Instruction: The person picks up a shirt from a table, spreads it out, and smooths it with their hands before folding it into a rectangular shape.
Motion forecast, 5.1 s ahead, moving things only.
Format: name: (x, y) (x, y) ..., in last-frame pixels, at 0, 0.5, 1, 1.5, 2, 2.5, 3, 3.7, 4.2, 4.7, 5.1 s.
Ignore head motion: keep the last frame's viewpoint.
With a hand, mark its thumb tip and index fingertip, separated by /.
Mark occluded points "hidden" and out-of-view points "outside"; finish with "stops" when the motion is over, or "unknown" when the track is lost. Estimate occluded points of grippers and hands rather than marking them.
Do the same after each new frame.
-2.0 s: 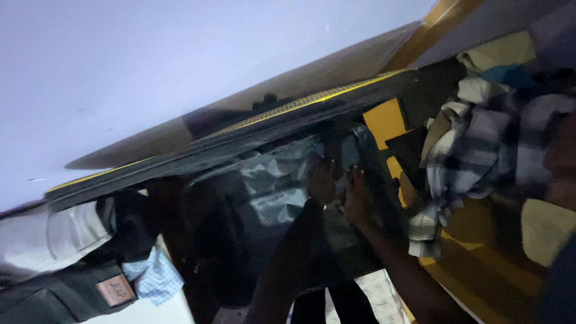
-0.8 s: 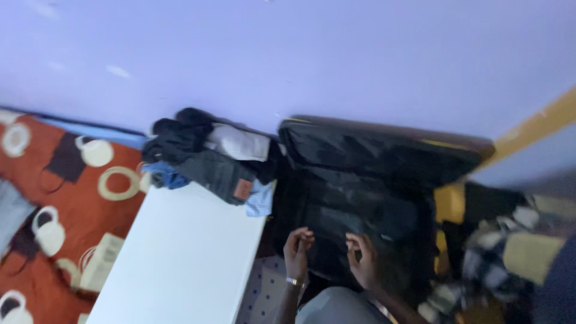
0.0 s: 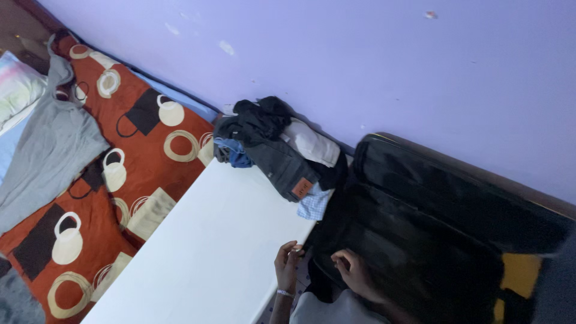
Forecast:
dark gray Super Bowl T-shirt: (222, 155) (222, 155) (222, 155) (222, 155) (222, 155) (212, 167) (215, 177) (210, 248) (216, 273) (222, 287) (224, 305)
black jeans with brown leather patch: (283, 167) (283, 167) (266, 174) (250, 169) (256, 174) (274, 168) (268, 176) stops
left hand: (294, 248)/(295, 242) (252, 218)/(254, 212) (249, 189)/(245, 180) (258, 183)/(238, 170) (251, 178)/(250, 171) (219, 170)/(217, 167) (219, 182)/(222, 178) (184, 254)/(201, 241) (156, 299)/(170, 282) (226, 300)/(231, 300) outside/(217, 323)
right hand: (337, 260)/(334, 258) (288, 214)/(288, 210) (275, 177)/(284, 162) (252, 199)/(257, 186) (258, 190)/(269, 181) (291, 153)/(291, 145) (239, 204)/(244, 202) (230, 216)/(239, 197) (259, 257)/(262, 251) (239, 314)/(240, 303) (251, 296)/(251, 297)

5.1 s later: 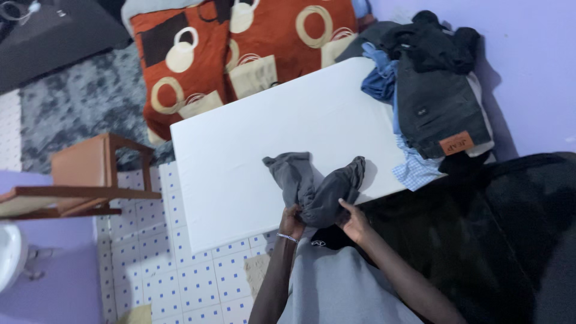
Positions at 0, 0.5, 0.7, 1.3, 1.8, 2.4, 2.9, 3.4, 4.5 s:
dark gray Super Bowl T-shirt: (315, 191) (273, 205) (225, 211) (255, 173) (245, 171) (236, 161) (214, 149) (198, 170) (215, 166)
left hand: (299, 204)/(301, 200) (234, 204)/(227, 198) (196, 192)/(182, 193) (259, 204)/(243, 202) (237, 205)/(242, 194) (218, 201)/(228, 197) (193, 158)/(209, 151) (176, 160)/(187, 156) (242, 190)/(236, 190)
right hand: (341, 201)/(339, 202) (335, 208)/(330, 199) (311, 208)/(303, 205) (311, 198)/(310, 198) (304, 179)/(323, 170) (299, 178)/(305, 177) (304, 170)/(300, 160) (242, 209)/(241, 194) (261, 192)/(264, 188)

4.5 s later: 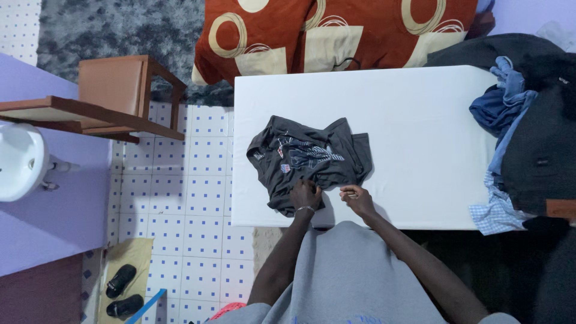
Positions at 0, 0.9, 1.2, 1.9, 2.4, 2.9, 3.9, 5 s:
dark gray Super Bowl T-shirt: (308, 160) (312, 157) (311, 158) (307, 155) (311, 164) (305, 162) (360, 111) (379, 109)
left hand: (320, 188)/(312, 185) (310, 203)/(306, 192) (328, 194)/(321, 186) (296, 189)/(298, 190) (304, 212)/(291, 205) (285, 215)/(278, 209) (218, 134)/(213, 118) (212, 130)/(210, 123)
right hand: (341, 196)/(341, 190) (331, 188)/(330, 180) (331, 188)/(330, 178) (340, 188)/(336, 181) (372, 170)/(363, 162) (365, 161)/(365, 157) (502, 147)/(513, 143) (518, 118)/(508, 96)

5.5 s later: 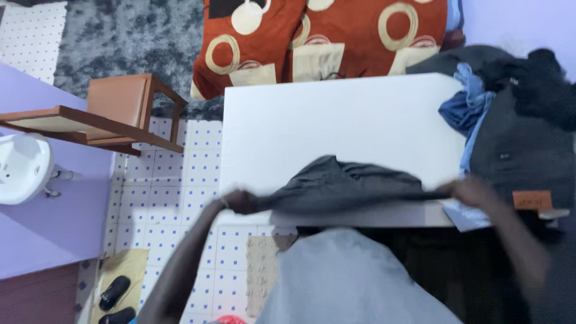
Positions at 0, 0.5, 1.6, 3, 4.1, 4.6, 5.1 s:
dark gray Super Bowl T-shirt: (340, 191) (340, 59) (329, 146) (339, 147) (344, 143) (350, 138) (357, 143)
left hand: (253, 211)/(247, 212) (141, 48)/(143, 50) (242, 211)/(248, 209) (411, 207)/(413, 187) (434, 190)/(438, 188) (439, 199)/(440, 198) (461, 214)/(465, 208)
right hand: (452, 198)/(438, 190) (474, 121)/(468, 109) (420, 211)/(411, 200) (418, 203)/(413, 195) (412, 88)/(409, 91) (426, 65)/(423, 65) (432, 63)/(436, 63)

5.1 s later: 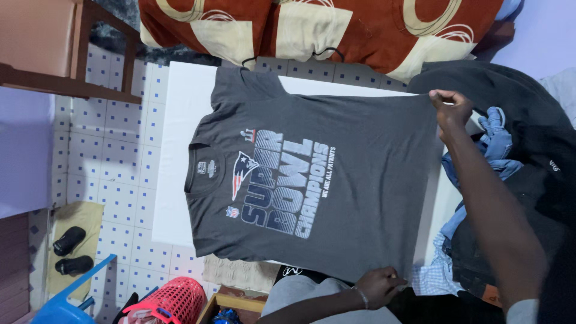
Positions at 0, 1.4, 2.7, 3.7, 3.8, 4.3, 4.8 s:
dark gray Super Bowl T-shirt: (313, 178) (310, 175) (304, 173) (304, 173) (303, 173) (301, 181) (307, 180)
left hand: (398, 292)/(405, 284) (205, 190)/(199, 185) (195, 218)/(187, 220) (182, 228)/(175, 226) (180, 228)/(174, 226) (185, 204)/(181, 201) (185, 195)/(177, 189)
right hand: (430, 94)/(435, 95) (366, 208)/(378, 192) (379, 256)/(399, 252) (385, 270)/(398, 270) (385, 274)/(398, 273) (331, 242)/(339, 233) (297, 222)/(308, 209)

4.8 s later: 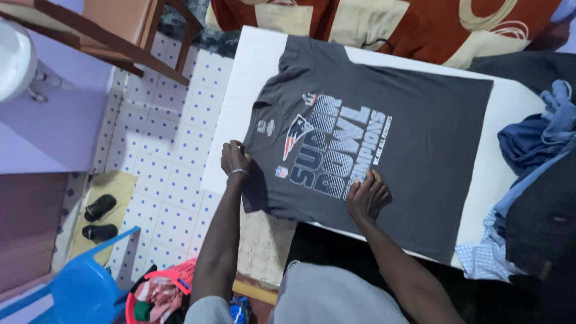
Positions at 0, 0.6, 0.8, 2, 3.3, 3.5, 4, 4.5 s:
left hand: (245, 152)/(238, 145) (259, 85)/(258, 82) (275, 68)/(272, 70) (262, 85)/(255, 87) (288, 75)/(277, 66) (331, 113)/(326, 91) (292, 85)/(282, 61) (350, 126)/(343, 98)

